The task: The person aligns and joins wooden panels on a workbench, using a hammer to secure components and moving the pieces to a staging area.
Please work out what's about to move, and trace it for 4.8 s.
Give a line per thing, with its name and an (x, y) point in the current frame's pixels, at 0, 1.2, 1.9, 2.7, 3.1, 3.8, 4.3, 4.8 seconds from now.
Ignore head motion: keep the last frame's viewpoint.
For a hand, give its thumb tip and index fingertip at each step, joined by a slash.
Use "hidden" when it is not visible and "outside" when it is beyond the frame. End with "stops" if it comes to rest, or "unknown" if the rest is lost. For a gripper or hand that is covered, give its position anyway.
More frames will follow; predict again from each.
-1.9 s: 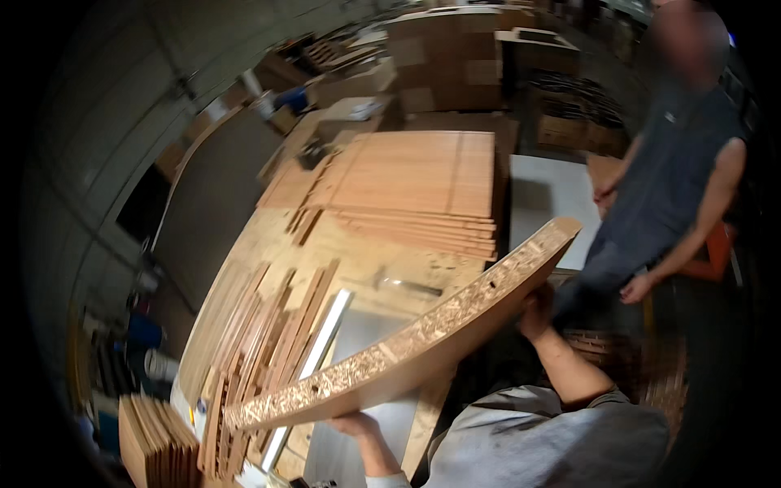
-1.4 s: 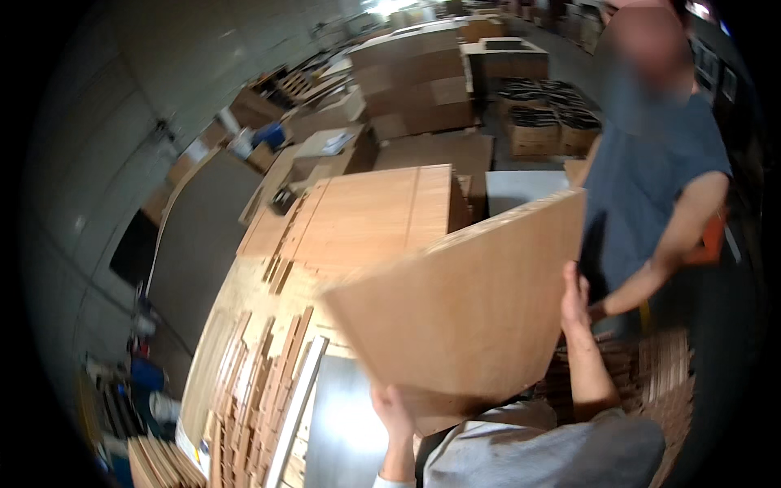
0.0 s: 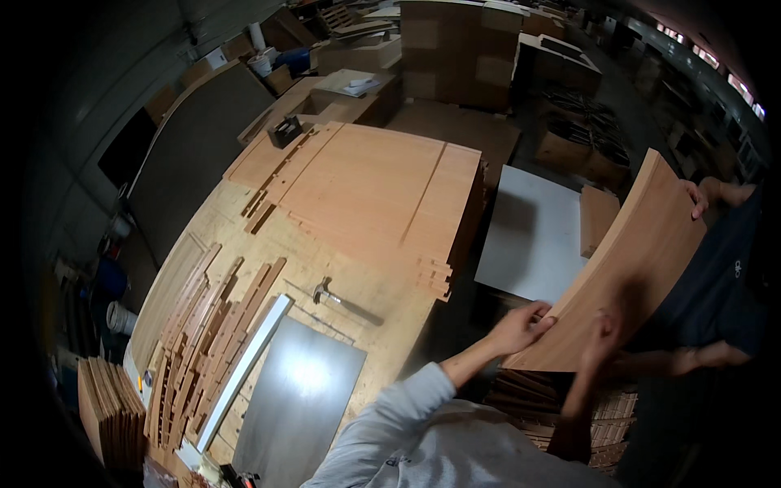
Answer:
plain wooden panel with chipboard edge: (622, 274) (612, 234) stops
grooved wooden panel with drilled holes: (372, 195) (376, 260) (310, 376) (221, 482) outside (243, 446) (282, 471) (327, 436)
left hand: (550, 315)/(546, 308) (305, 315)/(314, 320) (302, 423)/(301, 420) (200, 481)/(198, 459) unknown
right hand: (601, 319)/(612, 307) (496, 281)/(494, 276) (465, 364)/(453, 339) (391, 389)/(389, 355) (406, 373)/(401, 347) (354, 415)/(354, 417) (357, 435)/(352, 419) (366, 420)/(406, 386)

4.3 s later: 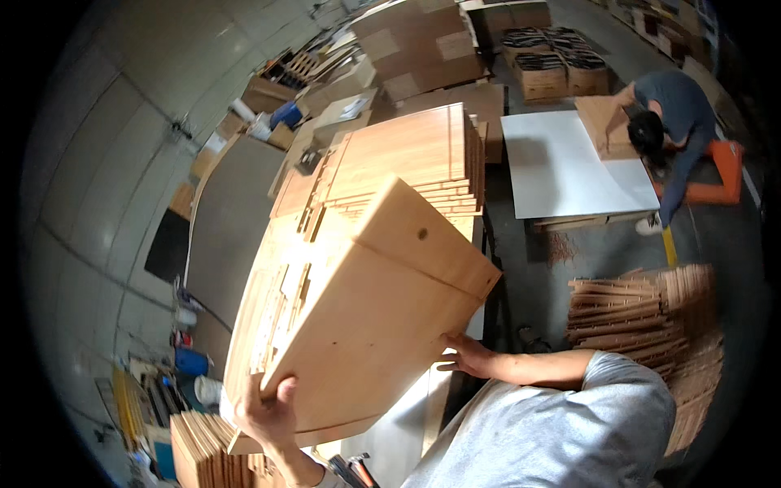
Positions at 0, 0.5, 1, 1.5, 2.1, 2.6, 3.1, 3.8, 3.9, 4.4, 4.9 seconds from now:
grooved wooden panel with drilled holes: (366, 323) (401, 315) (412, 307) (418, 302) (434, 297) (386, 305) (369, 350) (370, 365) (356, 373) (376, 349) (375, 350)
left hand: (293, 370)/(271, 382) (363, 327)/(337, 335) (399, 287)/(379, 282) (405, 289)/(384, 288) (405, 306)/(387, 296) (417, 306)/(405, 272) (372, 349)/(371, 348) (322, 464)/(310, 461) (338, 446)/(325, 444) (342, 382)/(336, 378) (293, 446)/(300, 441)
right hand: (442, 336)/(436, 333) (439, 298)/(461, 259) (431, 293)/(447, 255) (437, 211)/(441, 235) (524, 297)/(529, 302) (393, 295)/(383, 293) (422, 273)/(400, 258) (391, 336)/(367, 324) (378, 353)/(349, 341) (352, 366)/(338, 351) (347, 381)/(335, 368)

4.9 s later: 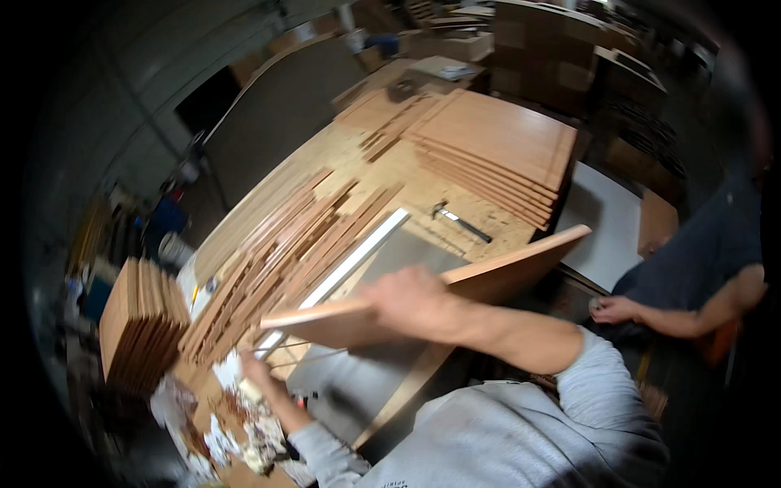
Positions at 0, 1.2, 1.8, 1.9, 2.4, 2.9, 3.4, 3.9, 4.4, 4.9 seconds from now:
grooved wooden panel with drilled holes: (427, 299) (477, 205) (404, 245) (410, 243) (421, 244) (449, 253) (467, 237) (470, 237) (414, 272) (442, 283)
black chipboard block: (278, 415) (278, 415) (278, 415) (278, 415) (278, 415) (278, 415) (278, 415) (295, 412) (275, 386) (589, 288)
orange-handled claw hammer: (303, 401) (303, 401) (303, 401) (303, 401) (303, 401) (303, 401) (303, 401) (318, 418) (288, 405) (593, 277)
thin brown edge-trim strand: (287, 354) (235, 398) hidden hidden hidden hidden hidden hidden hidden hidden
left hand: (249, 350)/(258, 348) (248, 388)/(248, 386) (296, 258)/(293, 237) (307, 257)/(303, 236) (316, 252)/(314, 233) (330, 268)/(326, 257) (323, 391)/(310, 387) (327, 431)/(295, 418) (317, 421)/(259, 370) (500, 284)/(460, 167)
right hand: (378, 317)/(374, 297) (574, 216)/(581, 200) (530, 230)/(533, 208) (546, 226)/(548, 203) (580, 213)/(582, 187) (555, 216)/(578, 183) (447, 238)/(430, 187) (470, 241)/(457, 193) (443, 303)/(437, 267) (519, 284)/(494, 270)

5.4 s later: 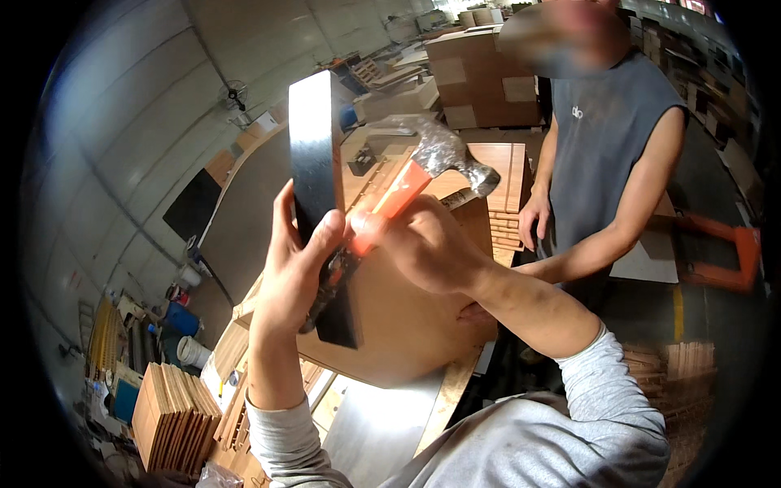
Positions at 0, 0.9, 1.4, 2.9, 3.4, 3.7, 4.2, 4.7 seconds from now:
grooved wooden panel with drilled holes: (403, 317) (403, 317) (402, 301) (397, 305) (393, 307) (413, 301) (408, 304) (420, 296)
black chipboard block: (322, 213) (396, 210) (405, 213) (397, 214) (379, 219) (398, 212) (389, 223) (401, 221)
orange-handled claw hammer: (388, 210) (534, 322) (542, 317) (515, 143) (485, 138) (533, 129) (620, 120) (707, 119)
left hand: (346, 216)/(308, 178) (425, 231)/(407, 179) (408, 243)/(398, 189) (395, 247)/(378, 216) (378, 250)/(364, 218) (399, 244)/(385, 213) (383, 255)/(367, 226) (388, 251)/(373, 221)
right hand: (361, 218)/(363, 240) (526, 330)/(521, 337) (537, 332)/(535, 340) (571, 120)/(552, 68) (535, 157)/(504, 120) (589, 122)/(566, 82) unknown

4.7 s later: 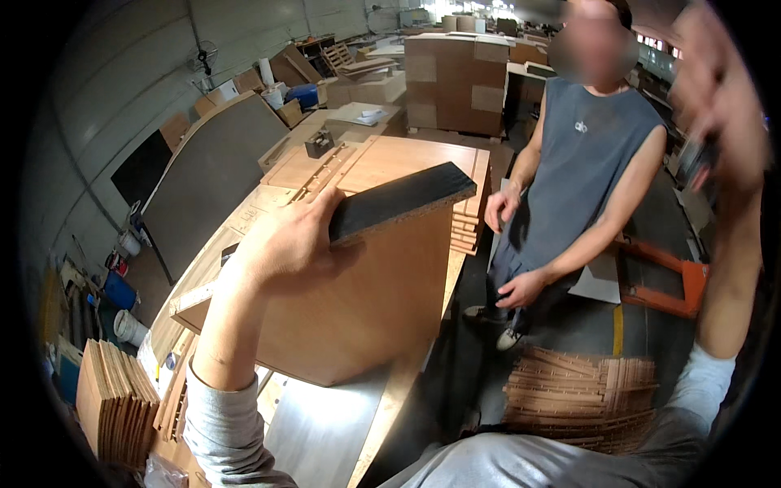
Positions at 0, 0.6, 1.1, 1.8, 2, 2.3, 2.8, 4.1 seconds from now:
grooved wooden panel with drilled holes: (354, 299) (338, 315) (341, 313) (333, 304) (342, 300) (331, 305) (355, 311) (352, 320)
black chipboard block: (354, 216) (321, 226) (321, 225) (295, 222) (303, 222) (302, 225) (330, 245) (343, 241)
orange-handled claw hammer: (696, 152) hidden hidden (543, 188) (473, 216) hidden hidden (532, 184)
left hand: (344, 249)/(326, 213) (320, 257)/(301, 221) (316, 263)/(297, 228) (312, 253)/(279, 220) (313, 257)/(287, 222) (307, 260)/(286, 226) (351, 295)/(308, 234) (362, 272)/(327, 238)
right hand: (623, 113)/(597, 80) (583, 117)/(547, 58) unknown

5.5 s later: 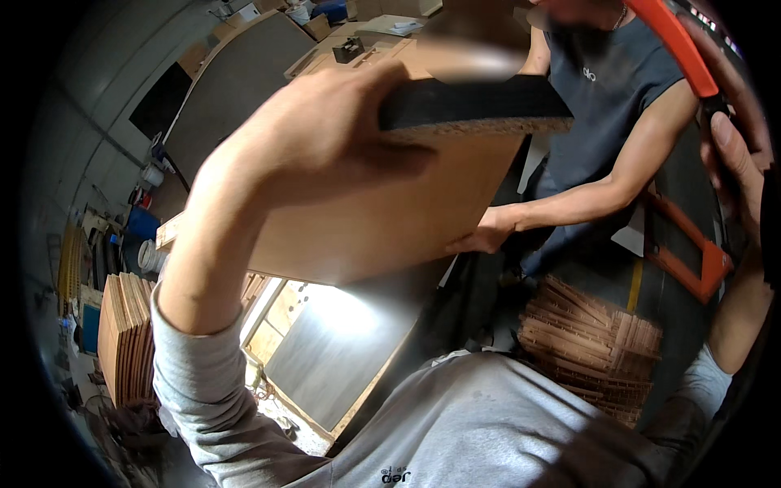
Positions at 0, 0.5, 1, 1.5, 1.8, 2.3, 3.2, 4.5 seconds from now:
grooved wooden panel with drilled holes: (366, 213) (373, 208) (386, 200) (386, 196) (395, 201) (395, 191) (411, 187) (387, 196)
black chipboard block: (403, 107) (393, 97) (415, 94) (420, 103) (421, 104) (413, 94) (432, 83) (394, 78)
orange-handled claw hammer: (686, 55) (652, 80) (643, 38) (636, 84) (649, 59) (646, 53) hidden hidden
left hand: (412, 157)/(395, 96) (403, 137)/(391, 83) (425, 133)/(407, 79) (432, 133)/(405, 86) (424, 132)/(391, 92) (428, 127)/(387, 91) (428, 122)/(394, 83) (433, 115)/(374, 85)
right hand: (708, 123)/(687, 51) (692, 149)/(675, 70) (700, 117)/(665, 50) (704, 138)/(657, 62) (711, 132)/(665, 58) (707, 121)/(660, 51) unknown

